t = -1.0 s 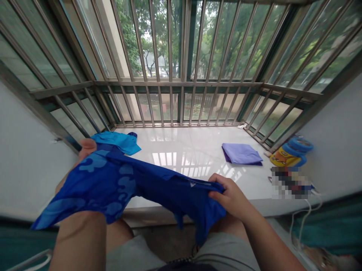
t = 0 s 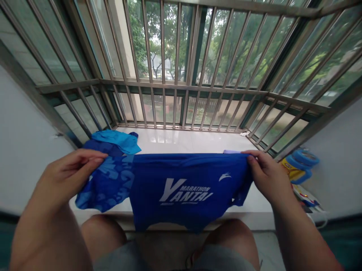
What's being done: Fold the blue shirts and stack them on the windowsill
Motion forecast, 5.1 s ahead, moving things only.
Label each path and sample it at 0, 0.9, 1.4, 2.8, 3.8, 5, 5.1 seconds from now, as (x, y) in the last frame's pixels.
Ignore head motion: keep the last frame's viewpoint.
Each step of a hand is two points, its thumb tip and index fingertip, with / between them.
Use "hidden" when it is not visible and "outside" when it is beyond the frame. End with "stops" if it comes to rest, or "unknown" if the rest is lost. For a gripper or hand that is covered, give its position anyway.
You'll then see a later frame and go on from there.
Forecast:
blue Yantai Marathon T-shirt: (178, 192) (171, 198) (171, 196) (167, 193) stops
left hand: (102, 159)/(100, 157) (166, 181)/(165, 170) (172, 171)/(173, 166) (185, 162)/(187, 161) (188, 166)/(192, 165) (198, 165)/(198, 162) (198, 164)/(198, 164)
right hand: (247, 156)/(241, 153) (187, 188)/(189, 177) (215, 175)/(220, 173) (185, 202)/(182, 194) (197, 200)/(194, 196) (207, 192)/(205, 185) (203, 196)/(200, 186)

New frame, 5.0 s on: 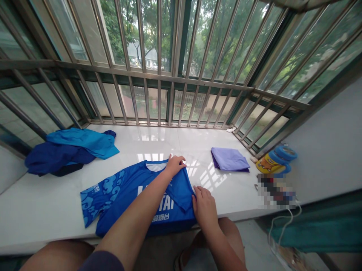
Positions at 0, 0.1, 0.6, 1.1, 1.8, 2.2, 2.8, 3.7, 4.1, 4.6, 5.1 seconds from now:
blue Yantai Marathon T-shirt: (148, 199) (147, 199) (147, 199) (157, 202) (156, 202) (156, 201) (154, 201) (151, 203) (154, 198) (158, 189) (157, 199)
left hand: (185, 165)/(185, 162) (185, 164)/(185, 164) (164, 188)/(172, 181) (94, 192)/(92, 196) (110, 217)/(117, 203) (101, 217)/(113, 207) (95, 226)/(112, 218) (126, 180)/(130, 173) (124, 173)/(121, 171) (135, 151)/(129, 152) (115, 195)/(117, 196)
right hand: (194, 195)/(192, 187) (190, 199)/(187, 188) (182, 195)/(182, 182) (135, 215)/(133, 197) (141, 196)/(143, 187) (139, 184)/(144, 179) (121, 168)/(123, 165) (179, 179)/(180, 174) (180, 168)/(183, 171) (181, 149)/(181, 150) (193, 183)/(191, 184)

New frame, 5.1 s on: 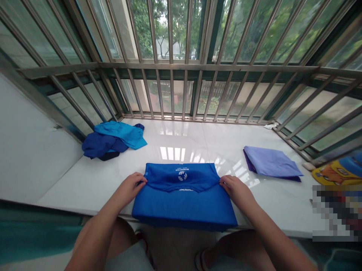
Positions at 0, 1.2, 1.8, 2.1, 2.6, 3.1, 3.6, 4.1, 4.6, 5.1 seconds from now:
blue Yantai Marathon T-shirt: (183, 194) (185, 182) (185, 195) (184, 194) (184, 193) (184, 194) (184, 194) (182, 194) (182, 193) (189, 175)
left hand: (145, 183)/(146, 185) (155, 142)/(153, 142) (144, 187)/(148, 185) (166, 179)/(170, 170) (151, 169)/(146, 163) (149, 179)/(148, 182) (147, 180)/(146, 182) (145, 180)/(146, 179) (150, 162)/(151, 163) (151, 152)/(152, 153)
right hand: (222, 184)/(220, 185) (216, 143)/(214, 143) (223, 194)/(219, 188) (202, 190)/(200, 177) (217, 173)/(223, 165) (221, 184)/(223, 182) (222, 177)/(226, 180) (223, 170)/(226, 173) (216, 170)/(216, 169) (230, 157)/(228, 156)

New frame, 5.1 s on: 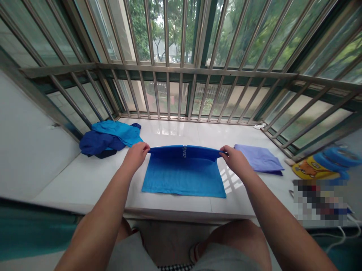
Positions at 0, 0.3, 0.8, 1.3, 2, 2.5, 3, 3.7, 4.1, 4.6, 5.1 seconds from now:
blue Yantai Marathon T-shirt: (184, 170) (185, 176) (185, 177) (185, 181) (200, 182) (200, 183) (199, 184) (202, 189) (202, 189) (189, 192) (183, 190)
left hand: (148, 149)/(149, 150) (147, 182)/(149, 184) (147, 186)/(148, 182) (147, 199)/(150, 187) (167, 202)/(169, 191) (167, 203)/(169, 193) (158, 190)/(161, 187) (156, 205)/(161, 203) (161, 209)/(164, 205) (157, 185)/(162, 183) (170, 173)/(165, 171)
right hand: (221, 154)/(219, 153) (225, 183)/(220, 182) (228, 185)/(221, 183) (216, 203)/(214, 185) (234, 181)/(240, 183) (236, 183)/(240, 188) (243, 192)/(236, 185) (249, 202)/(242, 198) (239, 195)/(247, 200) (211, 175)/(212, 168) (166, 197)/(161, 193)

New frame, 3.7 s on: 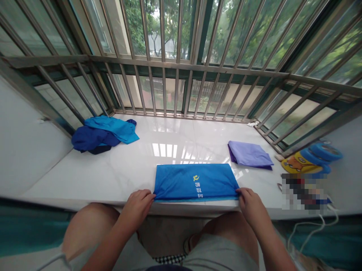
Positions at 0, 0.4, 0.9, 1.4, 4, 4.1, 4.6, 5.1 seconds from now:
blue Yantai Marathon T-shirt: (196, 182) (196, 183) (183, 184) (178, 184) (250, 153) (250, 153) (253, 155) (253, 155)
left hand: (151, 199)/(156, 197) (155, 203)/(158, 199) (152, 179)/(157, 178) (165, 168)/(161, 166) (162, 180)/(163, 171) (162, 180)/(163, 171) (136, 147)/(134, 146) (144, 140)/(145, 139)
right hand: (240, 194)/(234, 191) (232, 188)/(238, 193) (204, 169)/(206, 163) (161, 191)/(156, 187) (250, 159)/(254, 158) (252, 161)/(256, 159) (204, 190)/(207, 180) (205, 190)/(205, 180)

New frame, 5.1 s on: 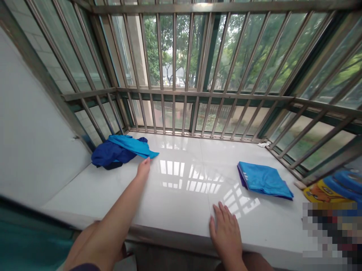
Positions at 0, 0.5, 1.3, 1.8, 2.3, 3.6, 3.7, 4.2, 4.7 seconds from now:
turquoise Peak T-shirt: (134, 146) (153, 166) (189, 216) (186, 192) (182, 179) (182, 194) (183, 197) (181, 201) (176, 200)
left hand: (152, 158)/(153, 157) (180, 193)/(184, 193) (152, 206)/(159, 204) (97, 123)/(103, 118) (130, 119)/(122, 122) (165, 205)/(166, 201) (171, 194)/(171, 186) (161, 215)/(164, 199) (208, 179)/(208, 171)
right hand: (213, 218)/(214, 207) (213, 218)/(214, 206) (243, 232)/(237, 215) (291, 171)/(287, 158) (259, 145)/(252, 141) (223, 220)/(216, 216) (213, 209)/(209, 201) (212, 223)/(211, 222) (219, 185)/(223, 185)

